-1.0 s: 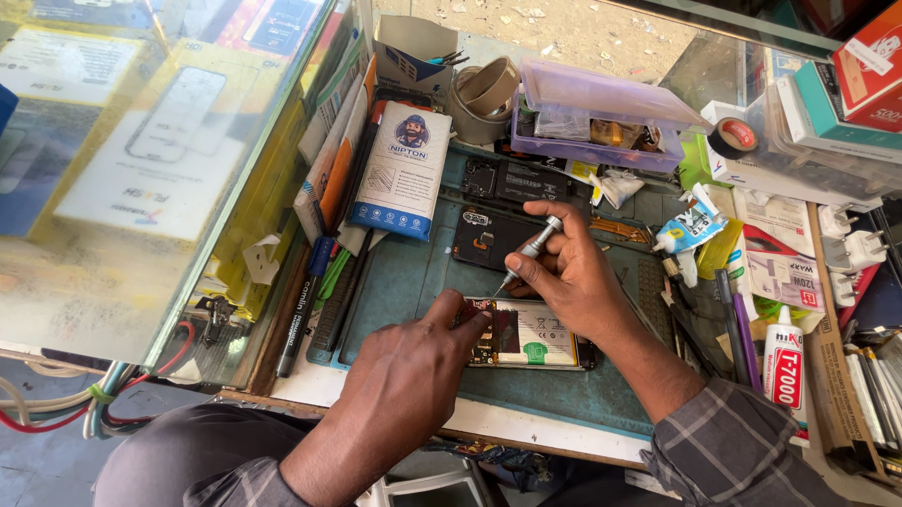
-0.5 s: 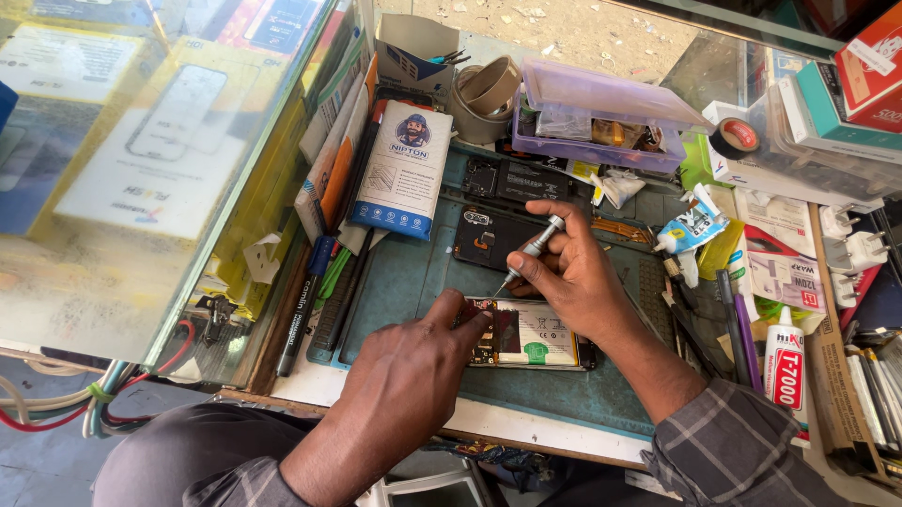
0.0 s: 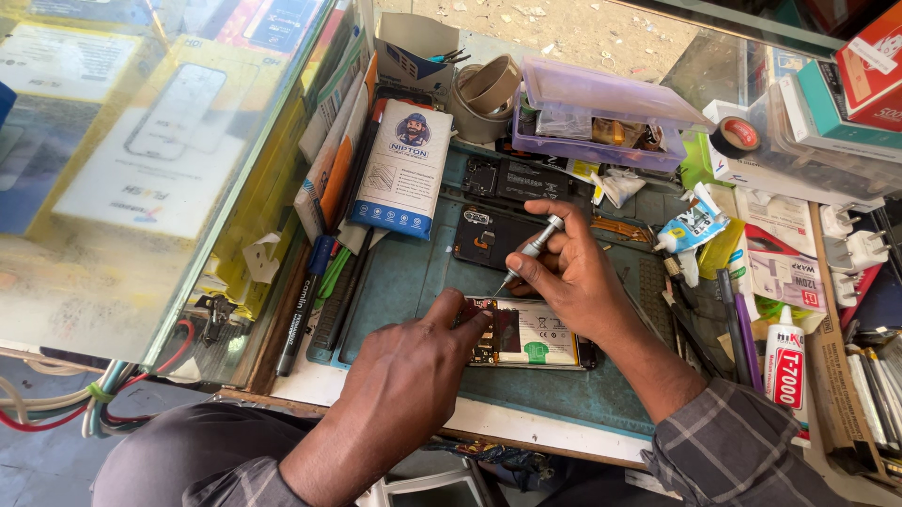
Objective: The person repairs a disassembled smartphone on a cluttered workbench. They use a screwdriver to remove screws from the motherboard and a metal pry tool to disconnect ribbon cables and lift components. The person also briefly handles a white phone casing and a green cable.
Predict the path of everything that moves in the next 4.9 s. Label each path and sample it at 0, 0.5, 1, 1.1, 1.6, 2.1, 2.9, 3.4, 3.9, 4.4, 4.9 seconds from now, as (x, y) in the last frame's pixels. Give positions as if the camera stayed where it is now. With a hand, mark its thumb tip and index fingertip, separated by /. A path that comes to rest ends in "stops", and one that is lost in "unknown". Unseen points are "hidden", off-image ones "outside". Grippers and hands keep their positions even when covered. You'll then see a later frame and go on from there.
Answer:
silver precision screwdriver: (530, 252) (529, 257) (511, 285) (512, 284) (507, 283) (509, 281) (511, 275) (541, 255) (581, 228) (579, 230) (528, 292)
left hand: (442, 353)/(488, 314) (447, 353)/(481, 317) (447, 353)/(482, 315) (446, 353)/(480, 317) (446, 353)/(480, 320) (449, 355)/(481, 321) (446, 356)/(483, 317) (450, 352)/(484, 315) (463, 362)/(486, 318) stops
right hand: (514, 263)/(529, 207) (509, 275)/(525, 213) (503, 304)/(497, 246) (509, 304)/(498, 246) (498, 299)/(492, 242) (501, 298)/(492, 242) (496, 299)/(494, 239) (525, 275)/(543, 204) (560, 242)/(588, 171) (558, 243)/(581, 174) (518, 312)/(517, 231)

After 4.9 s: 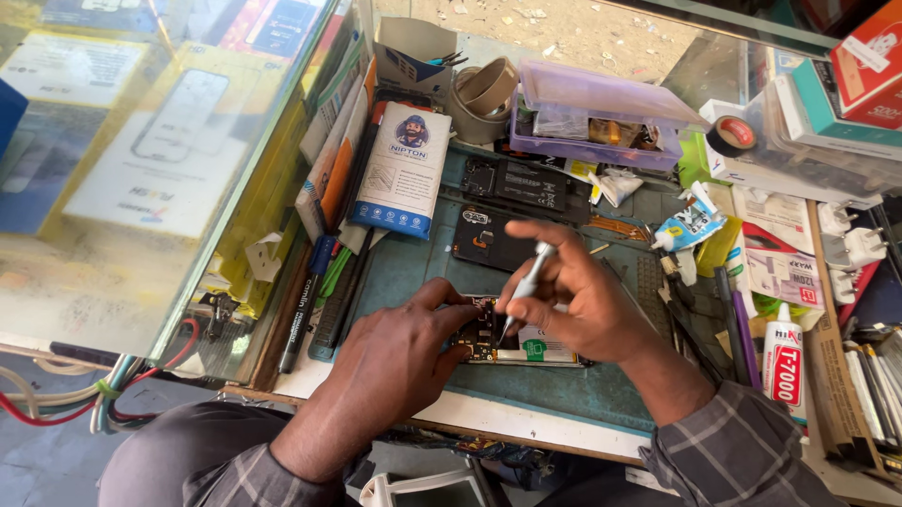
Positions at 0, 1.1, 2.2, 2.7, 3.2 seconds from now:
silver precision screwdriver: (526, 287) (507, 303) (514, 304) (518, 308) (515, 312)
right hand: (516, 307)/(515, 228) (494, 332)/(484, 258) (514, 329)/(504, 241) (519, 334)/(509, 254) (520, 339)/(502, 260)

